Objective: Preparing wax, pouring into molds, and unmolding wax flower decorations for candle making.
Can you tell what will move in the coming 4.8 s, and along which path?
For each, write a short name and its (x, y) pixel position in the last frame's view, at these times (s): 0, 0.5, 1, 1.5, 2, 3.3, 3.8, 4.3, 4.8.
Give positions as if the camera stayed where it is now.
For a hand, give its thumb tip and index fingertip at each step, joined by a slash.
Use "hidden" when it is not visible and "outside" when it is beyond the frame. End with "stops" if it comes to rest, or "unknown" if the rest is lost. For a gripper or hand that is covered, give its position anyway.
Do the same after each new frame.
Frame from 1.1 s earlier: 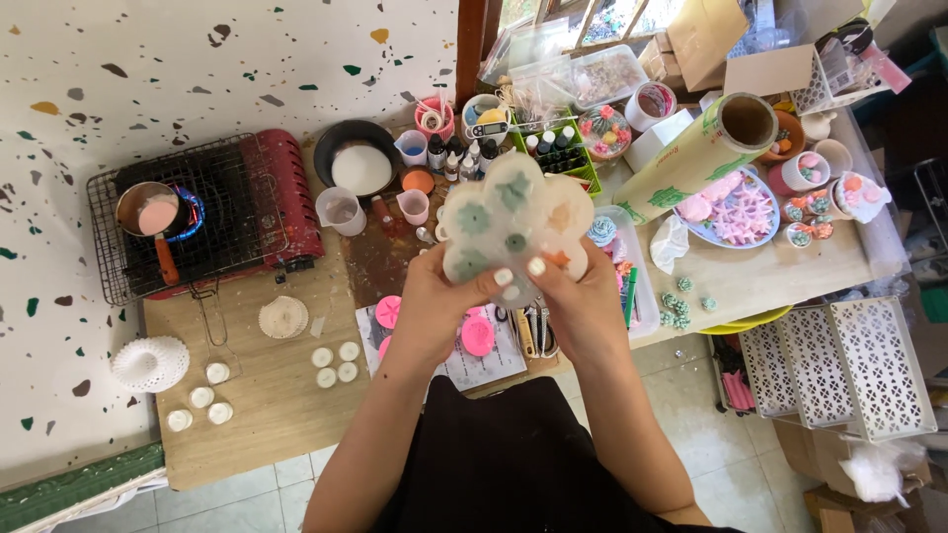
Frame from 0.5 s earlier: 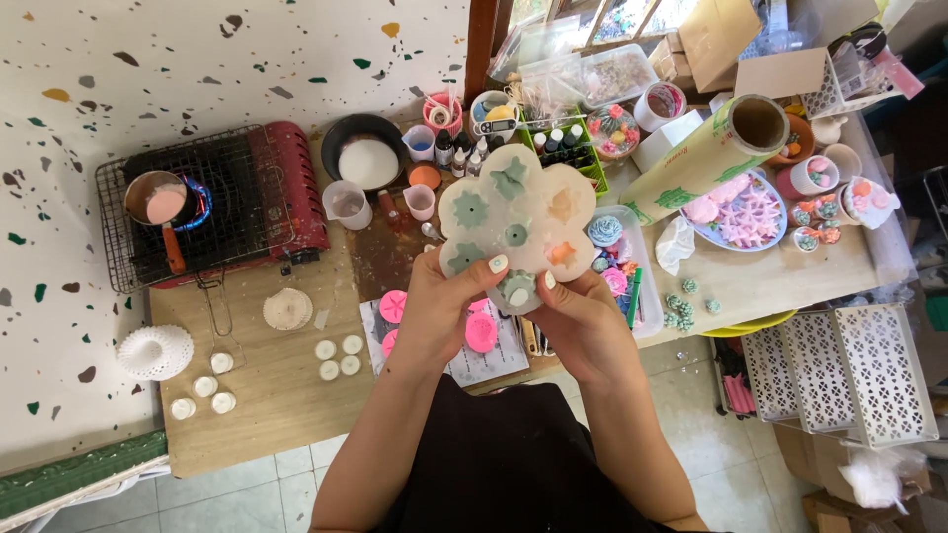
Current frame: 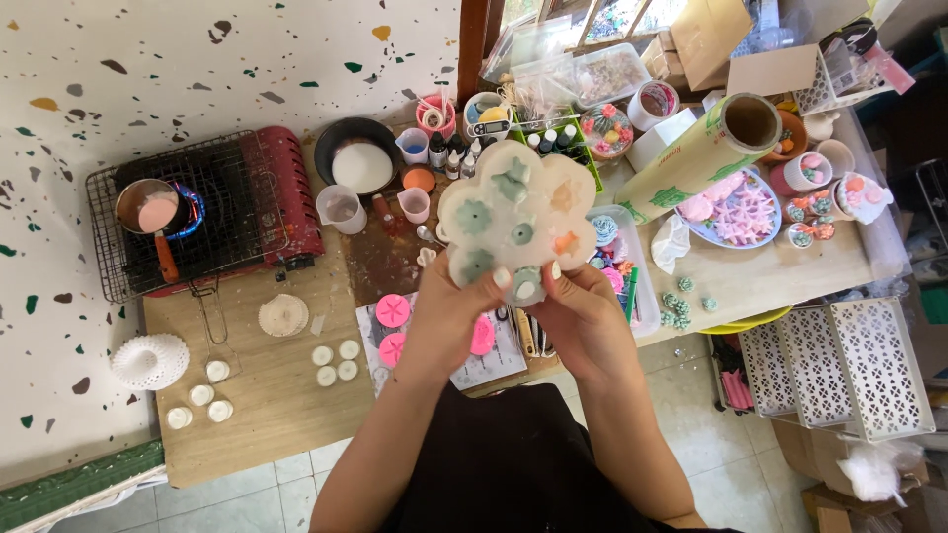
translucent flower-shaped silicone mold: (518, 225) (541, 213) (537, 207) (534, 205) (538, 210) (524, 237) (539, 239) (549, 247) (502, 241)
green wax succulent: (523, 284) (524, 272) (519, 265) (518, 263) (521, 274) (520, 299) (526, 306) (536, 323) (472, 358)
left hand: (507, 276)/(505, 247) (502, 263)/(484, 226) (491, 251)/(479, 219) (487, 251)/(472, 217) (489, 256)/(475, 218) (497, 262)/(504, 235) (511, 263)/(516, 240) (516, 269)/(520, 240) (488, 258)/(483, 242)
right hand: (554, 272)/(532, 249) (559, 267)/(550, 252) (552, 262)/(545, 250) (553, 258)/(535, 242) (555, 261)/(546, 226) (542, 300)/(575, 238) (549, 305)/(530, 287) (562, 318)/(543, 296) (548, 291)/(557, 264)

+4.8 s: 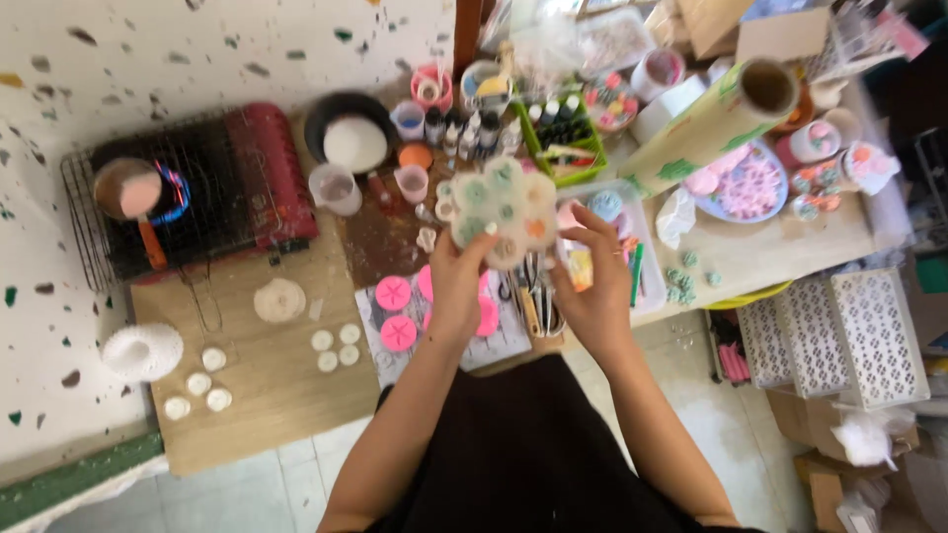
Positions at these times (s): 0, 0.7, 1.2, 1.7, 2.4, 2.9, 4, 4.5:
translucent flower-shaped silicone mold: (504, 212) (383, 227) (328, 283) (278, 281) (340, 264) (394, 265) (377, 239) (377, 239)
green wax succulent: (473, 333) (429, 357) (429, 357) (429, 357) (429, 357) (429, 357) hidden (425, 313)
left hand: (490, 230)/(483, 214) (381, 256)/(371, 237) (351, 311)/(325, 280) (328, 313)/(314, 271) (373, 294)/(359, 259) (400, 278)/(388, 267) (425, 363)/(428, 334) (436, 325)/(422, 295)
right hand: (552, 262)/(563, 234) (481, 357)/(477, 350) (447, 332)/(448, 319) (371, 335)/(365, 315) (400, 316)/(393, 300) (517, 327)/(519, 323) (493, 358)/(489, 352) (517, 318)/(512, 305)

